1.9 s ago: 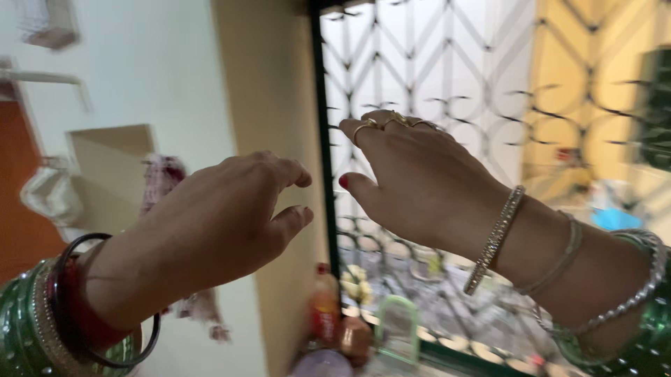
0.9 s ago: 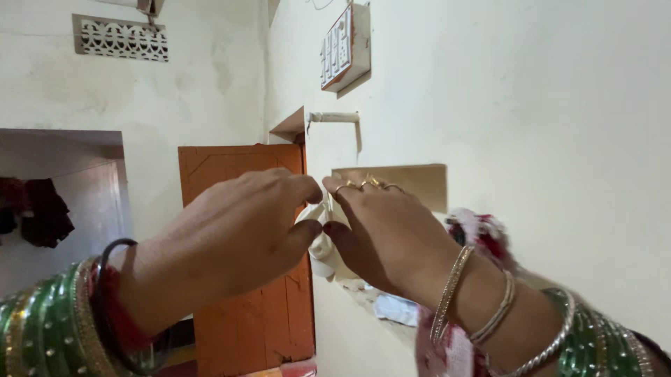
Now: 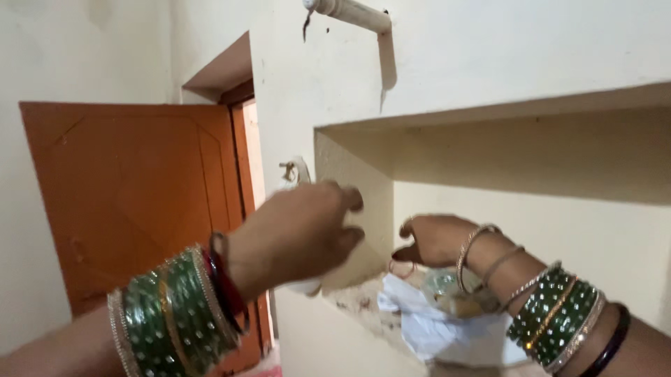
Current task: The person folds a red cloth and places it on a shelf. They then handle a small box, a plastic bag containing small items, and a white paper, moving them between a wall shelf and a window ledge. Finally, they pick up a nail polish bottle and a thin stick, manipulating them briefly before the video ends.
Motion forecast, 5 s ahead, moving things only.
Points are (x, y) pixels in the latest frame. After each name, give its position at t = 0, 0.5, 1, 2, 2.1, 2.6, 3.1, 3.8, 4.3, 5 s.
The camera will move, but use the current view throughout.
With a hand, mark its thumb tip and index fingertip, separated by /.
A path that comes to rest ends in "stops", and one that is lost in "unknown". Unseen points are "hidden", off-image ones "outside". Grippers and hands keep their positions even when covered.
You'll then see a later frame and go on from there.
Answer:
white sheet of paper: (446, 330) (446, 330) (446, 330) (448, 242) (451, 235) (534, 222) (473, 247) (502, 245) (514, 195) (498, 241)
clear plastic bag of small items: (453, 290) (455, 290) (459, 285) (442, 275) stops
left hand: (356, 234)/(353, 207) (379, 244)/(377, 237) (406, 286)/(407, 276) (408, 184)/(410, 198) (407, 179)/(409, 189) (409, 199)/(409, 205) (455, 210)/(447, 227) (451, 231)/(443, 237) (478, 233)/(478, 221) (448, 218)/(450, 212)
right hand: (396, 258)/(406, 236) (435, 273)/(450, 265) (443, 280)/(459, 269) (456, 230)/(467, 254) (462, 220)/(472, 245) (528, 203)/(530, 216) (501, 213)/(525, 214) (578, 220)/(580, 253) (495, 213)/(501, 211) (552, 234)/(553, 238)

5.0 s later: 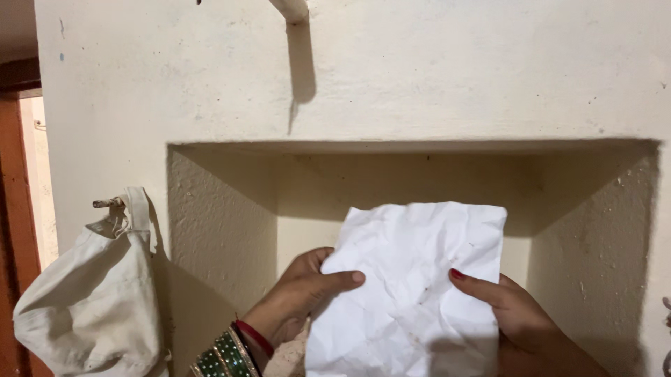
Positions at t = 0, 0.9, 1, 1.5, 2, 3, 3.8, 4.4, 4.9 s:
white sheet of paper: (411, 293) (375, 285) (375, 285) (378, 285) (397, 285) (414, 296) (420, 296) (409, 310) (389, 303)
left hand: (364, 274)/(357, 262) (330, 269)/(324, 261) (332, 270)/(326, 262) (344, 281)/(340, 272) (410, 294)/(379, 303) (401, 284)/(392, 291) (376, 251)/(376, 260) (352, 298)/(353, 300) (333, 301)/(331, 284)
right hand: (457, 279)/(450, 280) (448, 270)/(458, 291) (448, 269)/(460, 292) (440, 280)/(425, 287) (427, 279)/(418, 275) (429, 274)/(421, 274) (429, 282)/(417, 270) (451, 276)/(434, 268) (454, 304)/(448, 291)

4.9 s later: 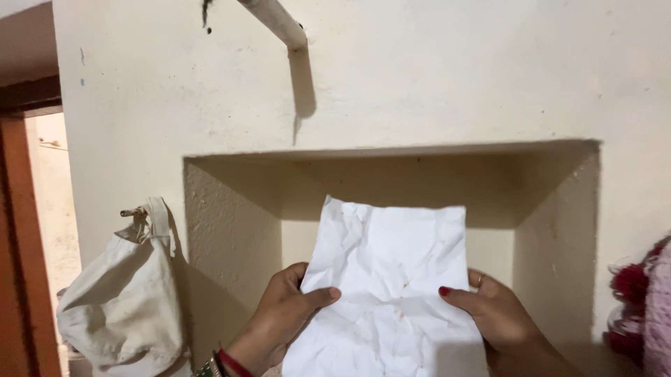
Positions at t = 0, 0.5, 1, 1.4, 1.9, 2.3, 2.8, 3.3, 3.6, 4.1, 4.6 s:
white sheet of paper: (388, 293) (377, 343) (549, 342) outside hidden hidden hidden outside outside outside outside
left hand: (337, 293)/(335, 279) (318, 355)/(331, 324) (434, 350)/(440, 310) outside outside unknown
right hand: (446, 292)/(441, 282) (458, 373)/(448, 343) outside outside unknown

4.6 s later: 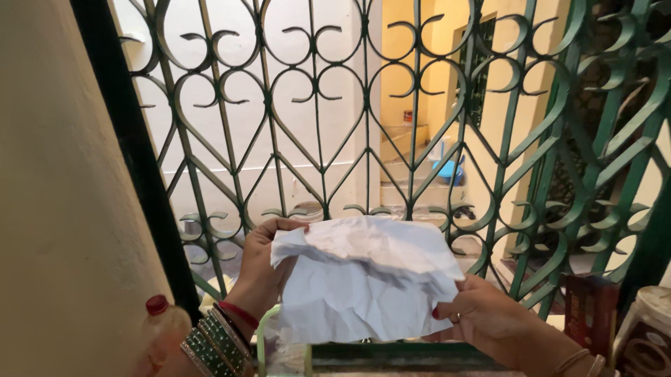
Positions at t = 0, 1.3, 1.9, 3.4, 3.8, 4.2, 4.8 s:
white sheet of paper: (365, 278) outside outside outside outside outside outside
left hand: (302, 230)/(303, 228) outside/(285, 361) outside outside outside outside outside
right hand: (440, 303)/(422, 288) outside outside outside outside outside outside

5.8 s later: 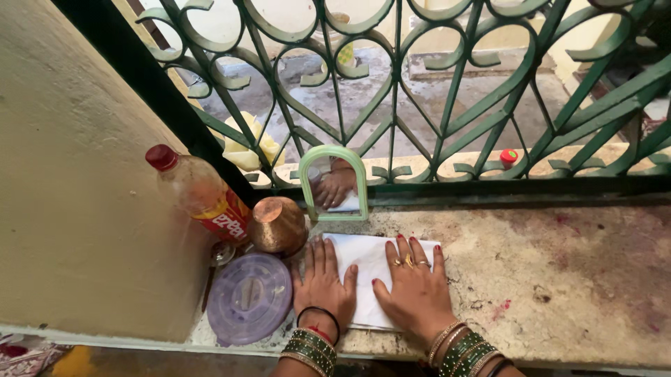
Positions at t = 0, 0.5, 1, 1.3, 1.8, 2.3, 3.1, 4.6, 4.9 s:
white sheet of paper: (372, 281) (371, 277) (377, 277) (375, 279) (377, 277) (375, 280) (372, 281) (296, 251) (291, 251)
left hand: (354, 264)/(325, 234) (359, 264)/(338, 236) (375, 256)/(355, 226) (366, 265)/(353, 232) (366, 266)/(350, 232) (366, 268)/(348, 233) (352, 262)/(350, 232) (249, 288)/(238, 281) (250, 289)/(236, 283)
right hand: (377, 277)/(393, 239) (371, 268)/(393, 227) (374, 264)/(396, 228) (372, 266)/(395, 228) (377, 266)/(397, 229) (382, 264)/(401, 228) (370, 278)/(378, 234) (322, 250)/(326, 232) (316, 252)/(321, 235)

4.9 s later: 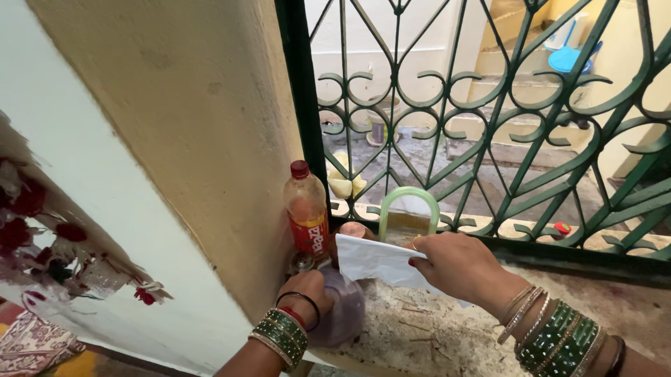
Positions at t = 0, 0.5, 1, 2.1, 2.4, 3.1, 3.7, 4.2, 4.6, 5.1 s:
white sheet of paper: (386, 262) (374, 261) (381, 258) (348, 327) (347, 319) (347, 317) (358, 319) stops
round purple plastic lid: (333, 307) (331, 309) (320, 309) (285, 275) (295, 281) (321, 286) (334, 295) (337, 308) stops
left hand: (332, 296)/(317, 291) (315, 296)/(294, 290) (313, 287)/(297, 275) (276, 253)/(249, 236) (287, 261)/(261, 247) (302, 269)/(285, 270) (304, 285)/(299, 288) (313, 297)/(298, 296) (339, 332)/(324, 287) (331, 358)/(324, 281)
right hand: (412, 264)/(413, 253) (405, 264)/(396, 249) (409, 262)/(402, 251) (345, 369)/(339, 322) (329, 357)/(336, 312) (350, 352)/(363, 323) (368, 310)/(361, 309) (361, 306)/(366, 283) (354, 319)/(356, 279) (347, 342)/(362, 315)

